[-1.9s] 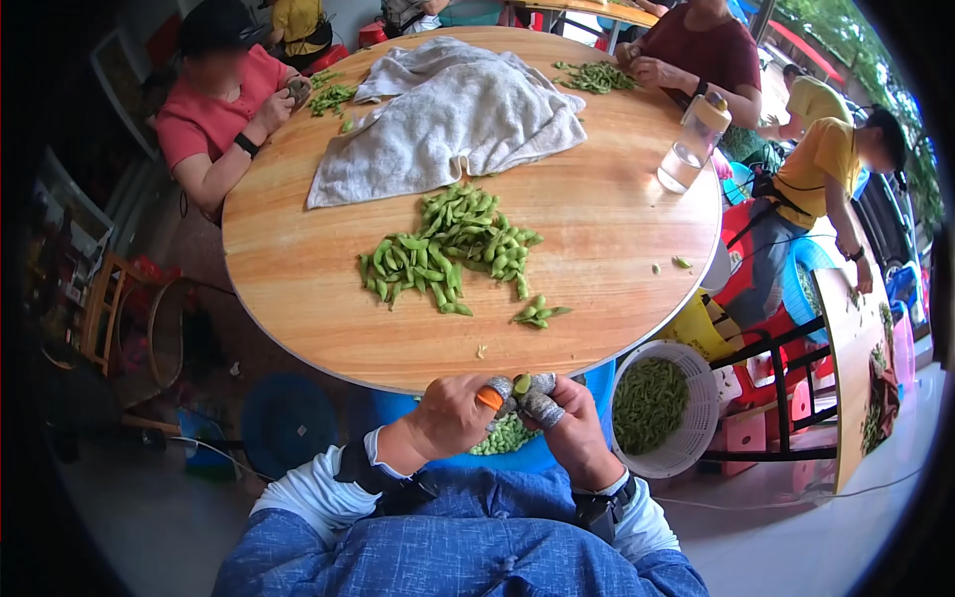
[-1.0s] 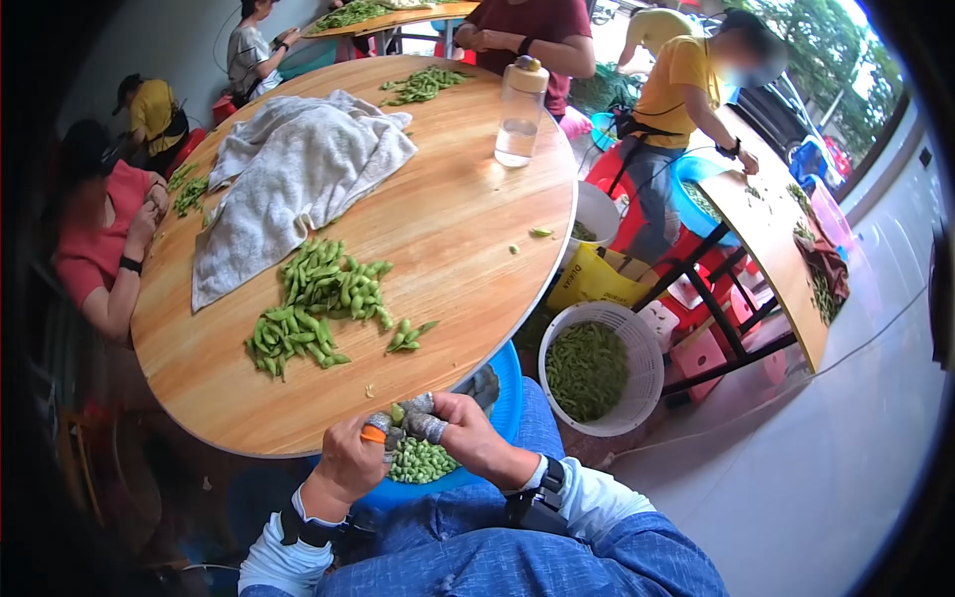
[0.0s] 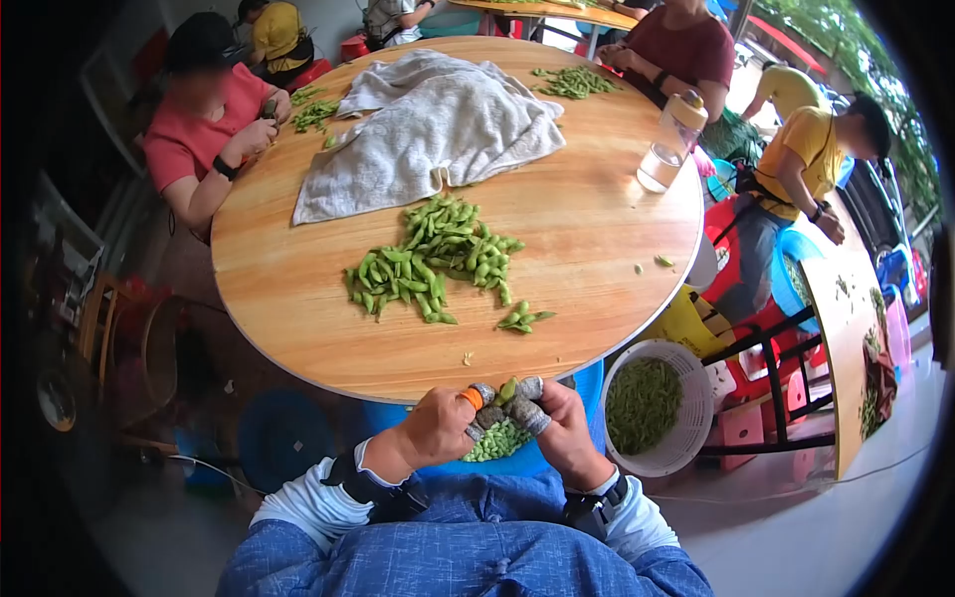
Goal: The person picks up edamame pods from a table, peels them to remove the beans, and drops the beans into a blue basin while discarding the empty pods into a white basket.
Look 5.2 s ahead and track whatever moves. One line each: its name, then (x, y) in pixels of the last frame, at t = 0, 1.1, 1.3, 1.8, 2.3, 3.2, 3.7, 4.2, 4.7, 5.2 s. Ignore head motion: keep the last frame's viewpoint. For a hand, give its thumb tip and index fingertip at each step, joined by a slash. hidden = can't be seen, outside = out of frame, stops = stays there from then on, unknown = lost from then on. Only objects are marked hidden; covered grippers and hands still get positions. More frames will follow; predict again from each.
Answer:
green edamame pod: (510, 318) (510, 318) (510, 318) (503, 323) (489, 373) (469, 371) (462, 372) (457, 366) (471, 367) (486, 366)
left hand: (484, 419)/(495, 396) (494, 362)/(504, 349) (477, 310)/(502, 292) (480, 318)/(483, 304) (474, 386)/(475, 375) (425, 405)/(438, 372) (428, 402)/(430, 378) (441, 386)/(441, 381) (442, 365)/(453, 376) (453, 402)/(463, 373)
right hand: (514, 408)/(502, 395) (651, 267)/(650, 249) (618, 299)/(618, 287) (536, 402)/(534, 379) (501, 384)/(491, 366) (471, 372)/(465, 373) (465, 372)/(460, 368) (460, 373)/(449, 366) (469, 381)/(463, 371) (488, 370)/(476, 370)

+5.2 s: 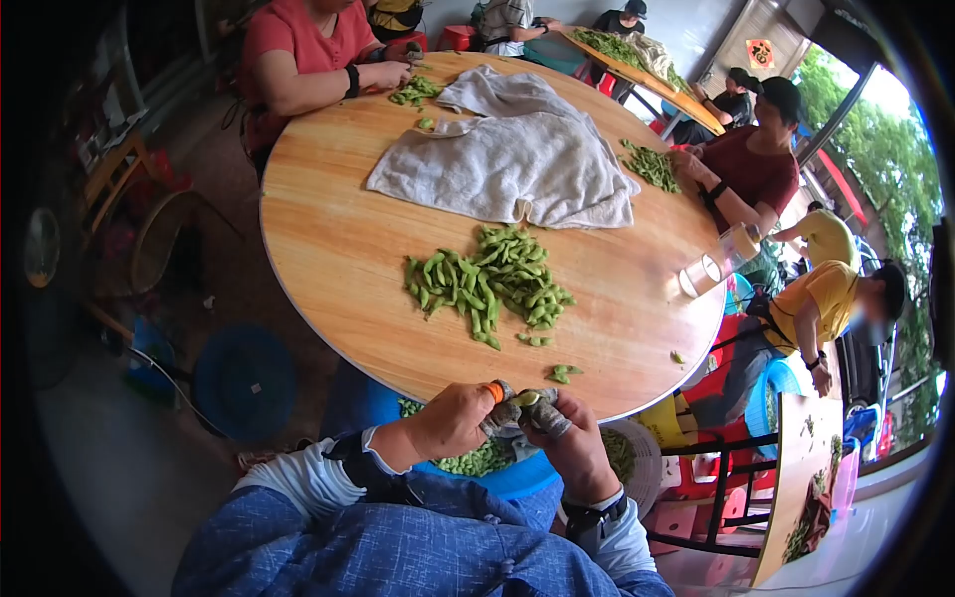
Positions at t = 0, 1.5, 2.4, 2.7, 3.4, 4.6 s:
green edamame pod: (527, 398) (507, 409) hidden hidden hidden hidden
green edamame pod: (560, 378) (560, 378) (560, 378) (551, 386) (528, 410) (538, 418)
left hand: (490, 421)/(509, 399) (504, 391)/(512, 405) (521, 423)/(523, 418) (571, 389)/(567, 381) (527, 409)/(532, 414) (532, 426)/(529, 432)
right hand: (540, 405)/(525, 401) (519, 420)/(521, 410) (615, 433)/(617, 427) (634, 448)/(640, 436) (553, 422)/(550, 399) (547, 432)/(539, 421)

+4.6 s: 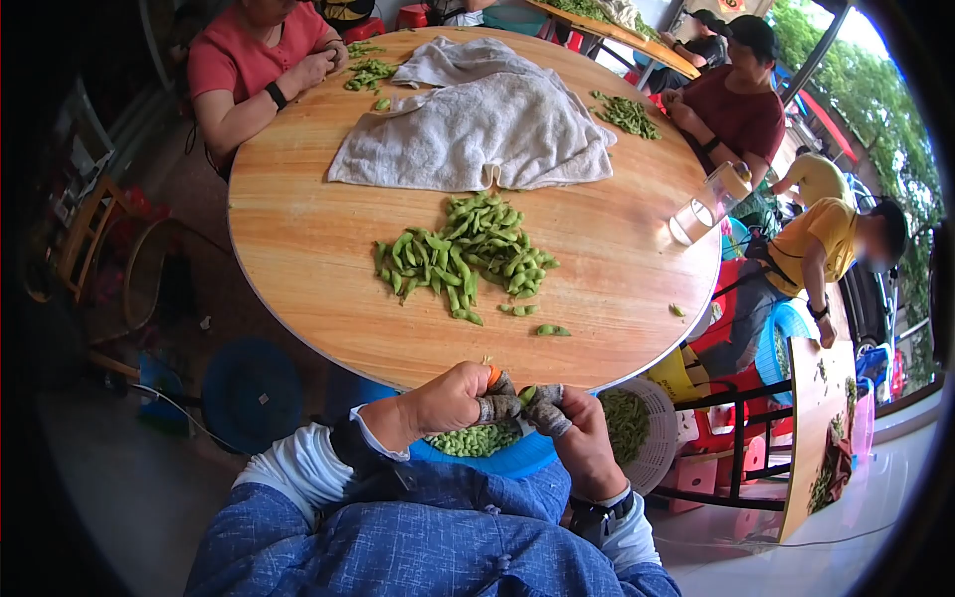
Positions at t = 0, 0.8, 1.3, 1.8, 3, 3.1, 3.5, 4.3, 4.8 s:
green edamame pod: (551, 330) (551, 330) (551, 330) (565, 322) (539, 388) (540, 389) (534, 388) (518, 403) hidden
left hand: (518, 405)/(517, 412) (503, 397)/(511, 396) (495, 417)/(509, 411) (544, 335)/(537, 327) (523, 410)/(522, 414) (522, 411)/(523, 413) (510, 409)/(505, 391) (501, 419)/(510, 408) (527, 336)/(522, 325)
right hand: (535, 410)/(526, 399) (527, 408)/(525, 400) (534, 422)/(533, 411) (623, 413)/(625, 403) (545, 408)/(535, 399) (542, 408)/(536, 399) (534, 400)/(530, 394) (518, 422)/(516, 409) (647, 421)/(649, 412)

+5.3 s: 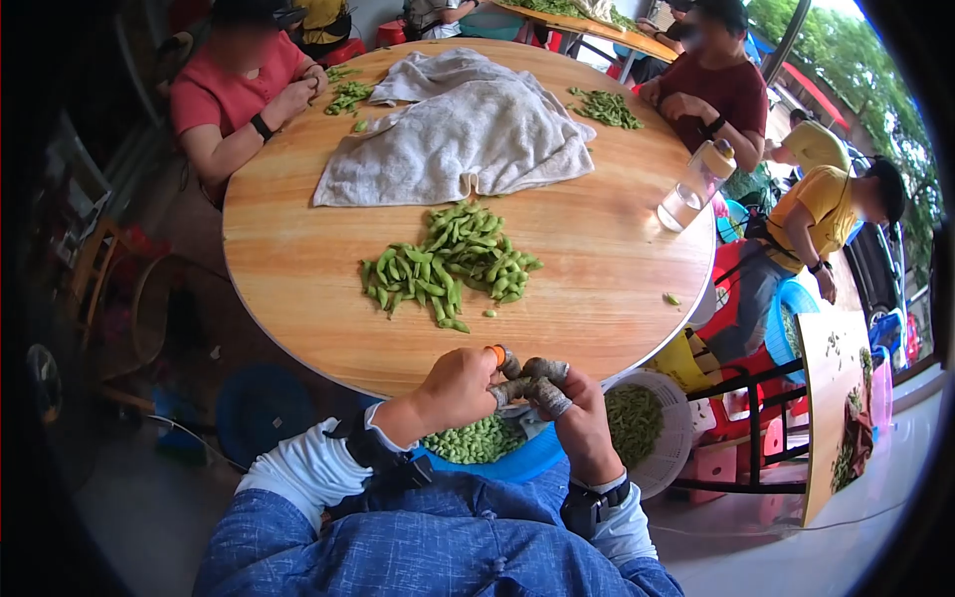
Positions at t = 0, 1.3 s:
green edamame pod: (518, 379) (503, 417)
left hand: (516, 385)/(506, 373) (500, 439)/(505, 439)
right hand: (540, 383)/(532, 368) (520, 428)/(513, 419)

